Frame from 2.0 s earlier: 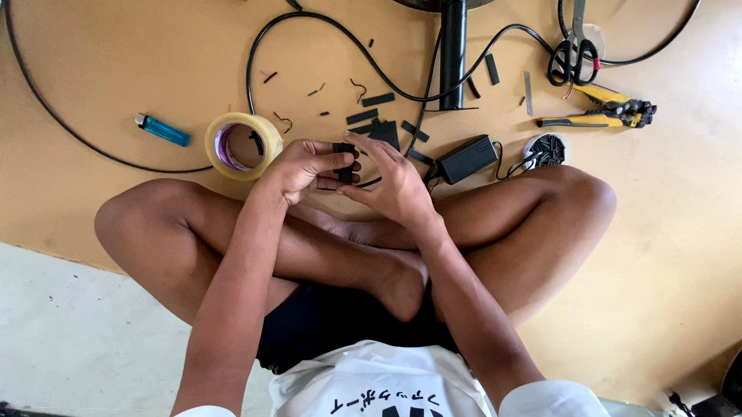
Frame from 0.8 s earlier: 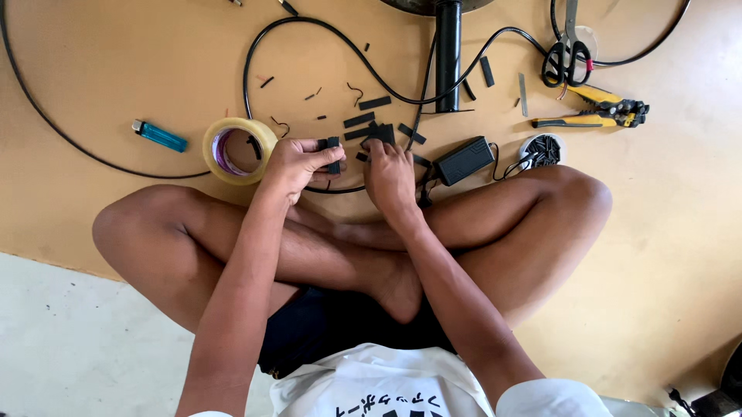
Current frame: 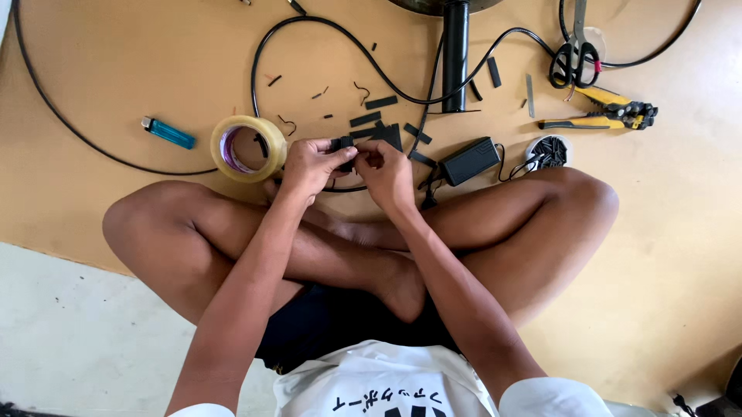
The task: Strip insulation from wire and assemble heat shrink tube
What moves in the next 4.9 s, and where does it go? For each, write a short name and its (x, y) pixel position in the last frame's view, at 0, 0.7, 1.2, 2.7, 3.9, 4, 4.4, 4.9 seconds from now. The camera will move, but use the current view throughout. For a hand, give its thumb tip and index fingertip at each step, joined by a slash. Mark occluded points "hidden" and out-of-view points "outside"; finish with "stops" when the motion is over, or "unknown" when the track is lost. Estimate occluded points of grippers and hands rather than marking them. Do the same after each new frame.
bundle of black heat shrink tubes: (343, 154) (330, 144) (333, 145) (336, 133) (336, 139) (335, 137) (332, 134) (340, 143)
left hand: (353, 149)/(349, 143) (343, 137)/(336, 134) (346, 140)/(341, 135) (347, 127)/(343, 121) (347, 133)/(344, 127) (346, 132)/(343, 127) (340, 127)/(341, 123) (352, 137)/(353, 131)
right hand: (355, 158)/(355, 151) (382, 145)/(401, 114) (375, 146)/(377, 131) (366, 128)/(360, 131) (364, 161)/(347, 137) (367, 165)/(347, 137) (371, 179)/(355, 183) (367, 176)/(343, 171)

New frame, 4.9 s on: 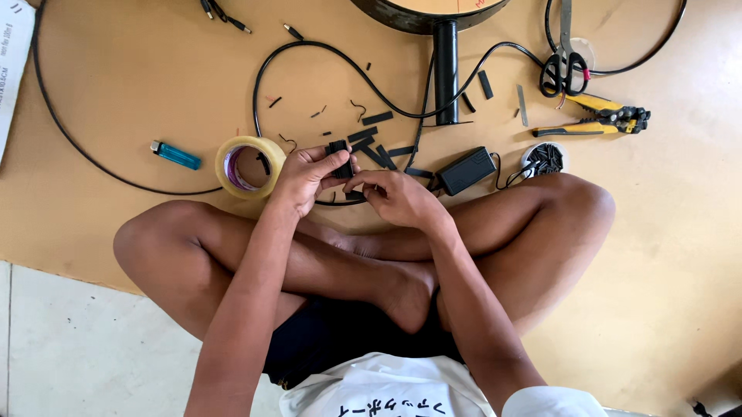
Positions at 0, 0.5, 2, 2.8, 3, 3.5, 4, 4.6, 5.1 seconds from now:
bundle of black heat shrink tubes: (340, 160) (341, 157) (345, 175) (345, 180) (345, 179) (345, 177) (346, 180) (339, 177) (329, 165)
left hand: (351, 153)/(352, 148) (350, 152)/(348, 148) (358, 168)/(359, 169) (358, 175)/(358, 174) (357, 174)/(358, 173) (356, 174)/(357, 170) (359, 179)/(356, 177) (352, 179)/(355, 177) (344, 163)/(345, 157)
right hand: (367, 190)/(343, 186) (392, 153)/(384, 138) (343, 198)/(349, 138) (341, 199)/(345, 145) (336, 201)/(343, 145) (343, 203)/(348, 150) (349, 205)/(348, 154) (361, 204)/(356, 151) (389, 165)/(387, 145)

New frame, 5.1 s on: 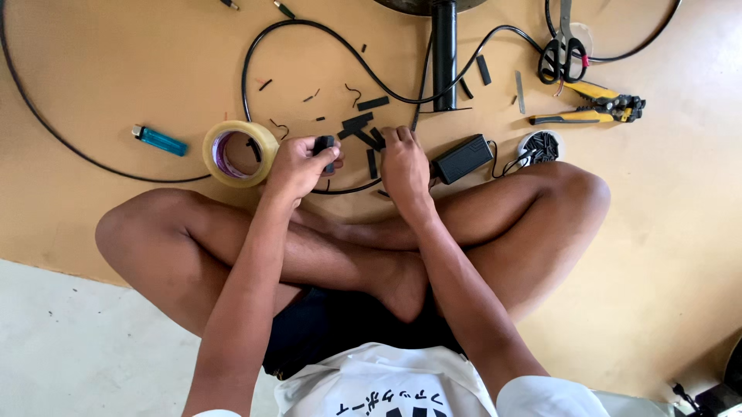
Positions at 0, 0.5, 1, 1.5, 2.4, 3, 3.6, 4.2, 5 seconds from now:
bundle of black heat shrink tubes: (325, 153) (326, 154) (326, 152) (337, 153) (340, 162) (342, 163) (341, 162) stops
black heat shrink tube piece: (389, 137) (379, 137) (383, 132) (352, 148) (365, 145) (365, 147) (362, 152) hidden hidden
left hand: (340, 150)/(341, 144) (341, 148)/(341, 141) (340, 148)/(341, 142) (351, 147)/(350, 141) (359, 162)/(357, 156) (357, 163)/(356, 159) (356, 160)/(354, 156) (348, 156)/(346, 153) (350, 156)/(345, 156)
right hand: (386, 153)/(384, 132) (374, 152)/(386, 137) (389, 145)/(389, 129) (355, 150)/(360, 136) (366, 141)/(371, 125) (360, 148)/(367, 137) (363, 152)/(360, 127) (340, 190)/(343, 128) (342, 181)/(345, 135)

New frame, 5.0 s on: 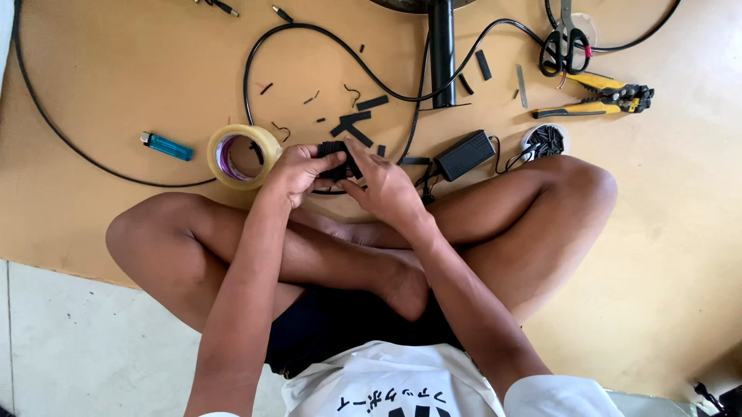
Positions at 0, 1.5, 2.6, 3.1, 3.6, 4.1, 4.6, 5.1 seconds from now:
left hand: (349, 155)/(345, 156) (341, 147)/(337, 148) (355, 158)/(354, 160) (349, 156)/(350, 157) (344, 144)/(345, 146) stops
right hand: (341, 181)/(343, 134) (335, 175)/(348, 171) (354, 151)/(353, 143) (338, 193)/(335, 131) (330, 183)/(345, 157) (347, 153)/(356, 147) (347, 153)/(350, 148) (347, 172)/(342, 148)

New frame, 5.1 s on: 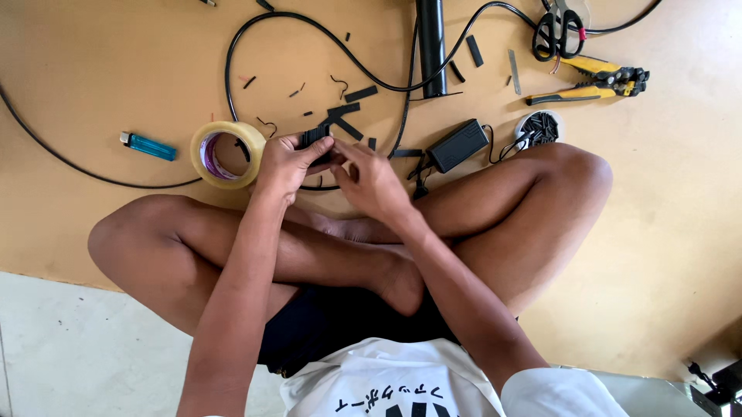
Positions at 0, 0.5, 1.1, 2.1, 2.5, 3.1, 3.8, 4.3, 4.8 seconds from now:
black heat shrink tube piece: (344, 109) (344, 109) (344, 109) (344, 109) (344, 109) (344, 109) (344, 109) (329, 112) hidden
left hand: (335, 137)/(331, 139) (332, 133)/(329, 132) (325, 147)/(323, 152) (333, 147)/(323, 143) (332, 149)/(322, 147) (325, 150)/(320, 151) (324, 147)/(319, 157) (318, 148)/(310, 148) (319, 147)/(310, 145)
right hand: (335, 169)/(330, 143) (409, 153)/(411, 147) (406, 157)/(406, 153) (472, 52)/(478, 53) (471, 55)/(474, 46) (360, 100)/(359, 96) (360, 109)/(362, 99) (331, 130)/(331, 124) (334, 132)/(331, 116)

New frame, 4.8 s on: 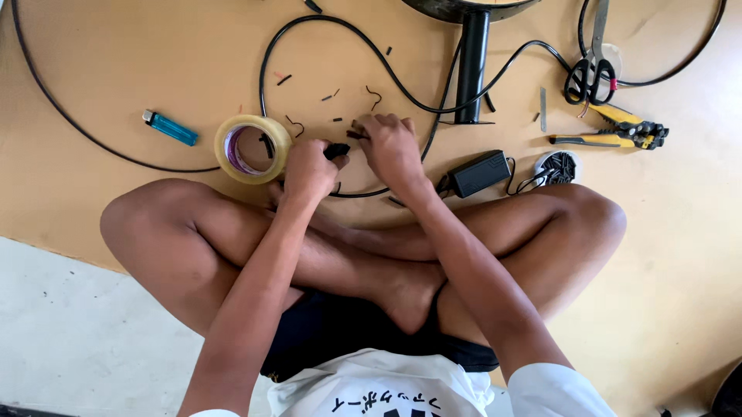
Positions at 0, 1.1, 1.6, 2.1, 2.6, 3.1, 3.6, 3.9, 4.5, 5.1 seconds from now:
black heat shrink tube piece: (374, 142) (374, 142) (358, 144) hidden hidden hidden hidden hidden hidden hidden
left hand: (346, 156)/(336, 152) (346, 153)/(337, 152) (336, 148)/(331, 158) (342, 148)/(337, 156) (347, 157)/(338, 160) (353, 161)/(351, 166) (356, 160)/(354, 161) (367, 155)/(362, 154) (365, 148)/(361, 146) (363, 148)/(358, 144)
right hand: (363, 143)/(363, 127) (379, 129)/(387, 125) (359, 155)/(365, 149) (364, 158)/(363, 149) (385, 169)/(396, 174) (393, 162)/(396, 166) (398, 169)/(392, 157) (392, 143)/(390, 142) (392, 155)/(378, 136) (367, 146)/(371, 130)

